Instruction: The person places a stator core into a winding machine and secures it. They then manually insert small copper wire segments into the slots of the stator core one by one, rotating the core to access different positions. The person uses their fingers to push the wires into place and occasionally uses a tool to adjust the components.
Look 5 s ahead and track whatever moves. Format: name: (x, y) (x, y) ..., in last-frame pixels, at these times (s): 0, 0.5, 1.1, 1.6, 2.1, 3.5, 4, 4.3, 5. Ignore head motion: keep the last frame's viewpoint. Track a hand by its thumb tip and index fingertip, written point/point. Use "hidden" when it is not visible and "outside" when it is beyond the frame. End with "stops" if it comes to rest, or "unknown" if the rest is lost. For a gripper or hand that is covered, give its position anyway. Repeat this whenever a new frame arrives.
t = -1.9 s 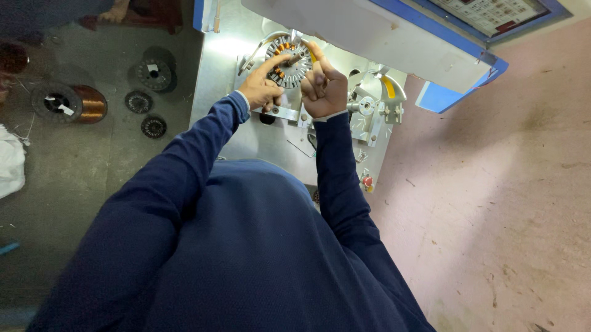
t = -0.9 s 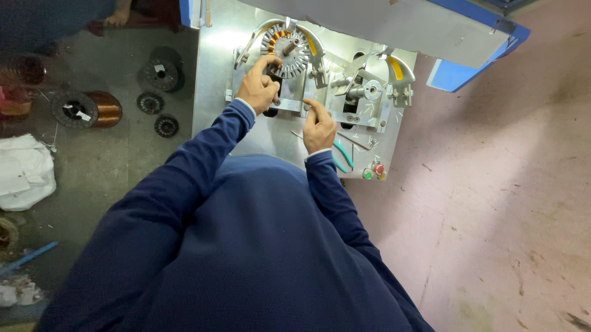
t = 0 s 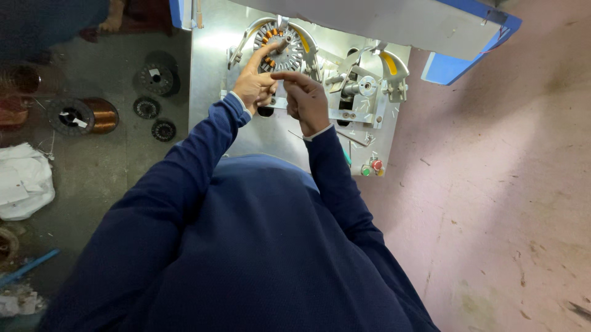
left hand: (273, 77)/(272, 44) (276, 76)/(279, 45) (277, 76)/(279, 41) (274, 77)/(279, 42) (265, 80)/(281, 41) (278, 87)/(286, 74) (275, 67)/(285, 70) (280, 68)/(281, 57) (280, 83)/(273, 45)
right hand: (287, 85)/(276, 76) (323, 61)/(316, 44) (302, 52)/(289, 30) (338, 69)/(333, 56) (315, 115)/(314, 105) (295, 125)/(286, 117) (288, 126)/(278, 118) (294, 127)/(285, 122) (374, 73)/(365, 71)

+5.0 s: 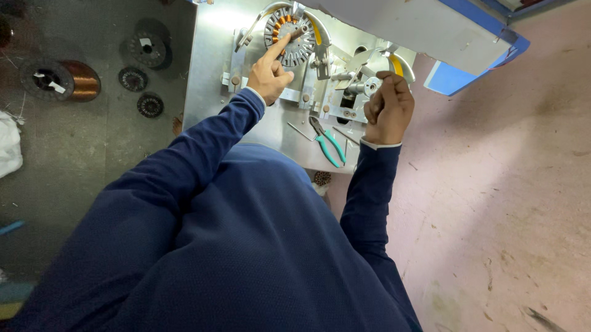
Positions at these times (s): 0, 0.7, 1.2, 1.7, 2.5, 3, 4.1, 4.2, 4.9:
stator core with copper coils: (289, 38) (293, 40) (293, 43) (316, 41) (316, 41) (316, 41) (316, 41) (316, 41) (296, 35)
left hand: (288, 76)/(286, 35) (287, 80)/(289, 41) (286, 81)/(287, 47) (285, 91)/(293, 97) (287, 142)/(286, 140) (289, 146)/(286, 144) (273, 152)/(273, 148) (277, 150)/(276, 145) (282, 140)/(281, 136)
right hand: (387, 80)/(379, 77) (359, 41)/(351, 17) (301, 146)/(286, 142) (293, 168)/(278, 163) (312, 83)/(301, 75) (309, 92)/(300, 87) (287, 91)/(287, 84) (276, 67)/(276, 56) (291, 43)/(289, 32)

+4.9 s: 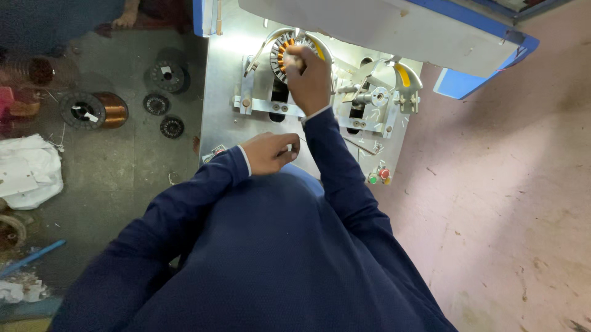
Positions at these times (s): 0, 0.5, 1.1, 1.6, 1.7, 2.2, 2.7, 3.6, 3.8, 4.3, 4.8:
left hand: (292, 155)/(291, 151) (292, 145)/(284, 140) (292, 143)/(286, 140) (289, 145)/(284, 142) (289, 147)/(284, 144) (291, 141)/(288, 140) (291, 143)/(296, 140) (291, 139)/(290, 138) (291, 140)/(290, 139) (293, 137)/(291, 138) (293, 136)/(291, 137)
right hand: (294, 63)/(291, 54) (297, 63)/(296, 58) (298, 48)/(298, 44) (323, 53)/(315, 51) (315, 61)/(312, 61) (310, 44)/(306, 46) (324, 45)/(316, 47) (322, 54)/(314, 56) (309, 65)/(305, 68) (323, 46)/(311, 42) (298, 61)/(297, 60)

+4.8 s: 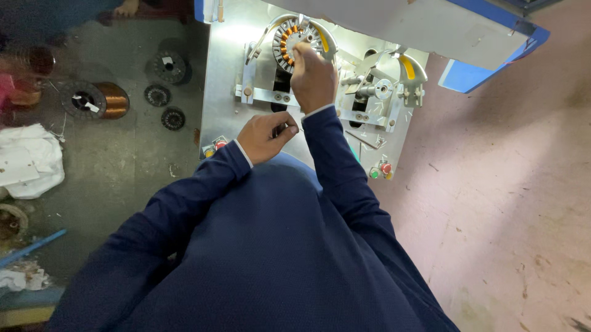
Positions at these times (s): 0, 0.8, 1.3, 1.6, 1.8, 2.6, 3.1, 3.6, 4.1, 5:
right hand: (299, 51)/(298, 50) (309, 64)/(306, 66) (322, 42)/(313, 41) (304, 60)/(302, 58) (301, 33)/(299, 36) (309, 59)/(308, 59) (298, 48)/(301, 38) (305, 45)/(310, 38) (304, 44)/(309, 47) (302, 52)/(308, 51)

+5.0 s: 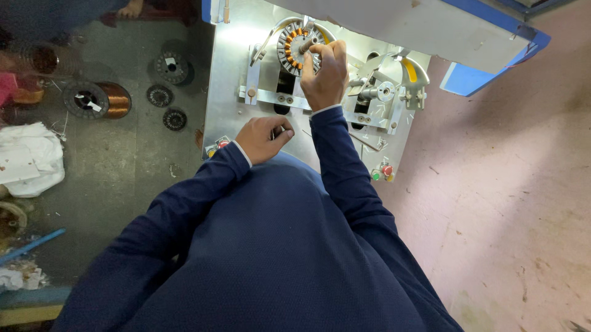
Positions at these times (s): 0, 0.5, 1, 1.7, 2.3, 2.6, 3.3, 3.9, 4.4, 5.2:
stator core with copper coils: (301, 48) (301, 50) (302, 51) (304, 53) (305, 59) (305, 59) (305, 59) (305, 59) (305, 59) (296, 68)
left hand: (291, 133)/(289, 132) (290, 133)/(288, 133) (288, 133)/(286, 132) (289, 134)/(288, 133) (280, 131)/(279, 131) (219, 98)/(216, 100) (192, 89)/(195, 103) (199, 87)/(201, 102) (206, 83)/(210, 100) (290, 96)/(280, 63)
right hand: (307, 53)/(312, 52) (306, 42)/(318, 53) (309, 42)/(311, 35) (309, 44)/(317, 43) (305, 88)/(325, 69) (353, 145)/(359, 140) (408, 163)/(401, 174) (419, 149)/(413, 158) (426, 150)/(420, 158) (318, 132)/(319, 129)

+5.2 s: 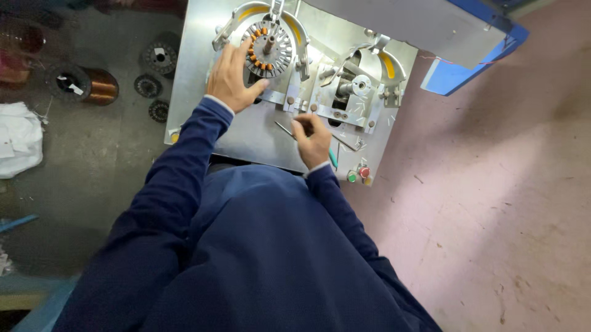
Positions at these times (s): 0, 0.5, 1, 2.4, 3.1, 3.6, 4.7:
stator core with copper coils: (267, 49) (258, 43) (252, 34) (246, 30) (246, 29) (246, 25) (253, 20)
left hand: (263, 83)/(247, 44) (269, 75)/(252, 19) (265, 68)/(241, 7) (256, 57)/(229, 7) (256, 58)/(226, 3) (257, 54)/outside (246, 36)/(250, 49)
right hand: (298, 123)/(300, 120) (263, 103)/(266, 100) (259, 101)/(262, 97) (257, 77)/(255, 50) (253, 85)/(255, 50) (250, 92)/(258, 49) (259, 115)/(264, 98)

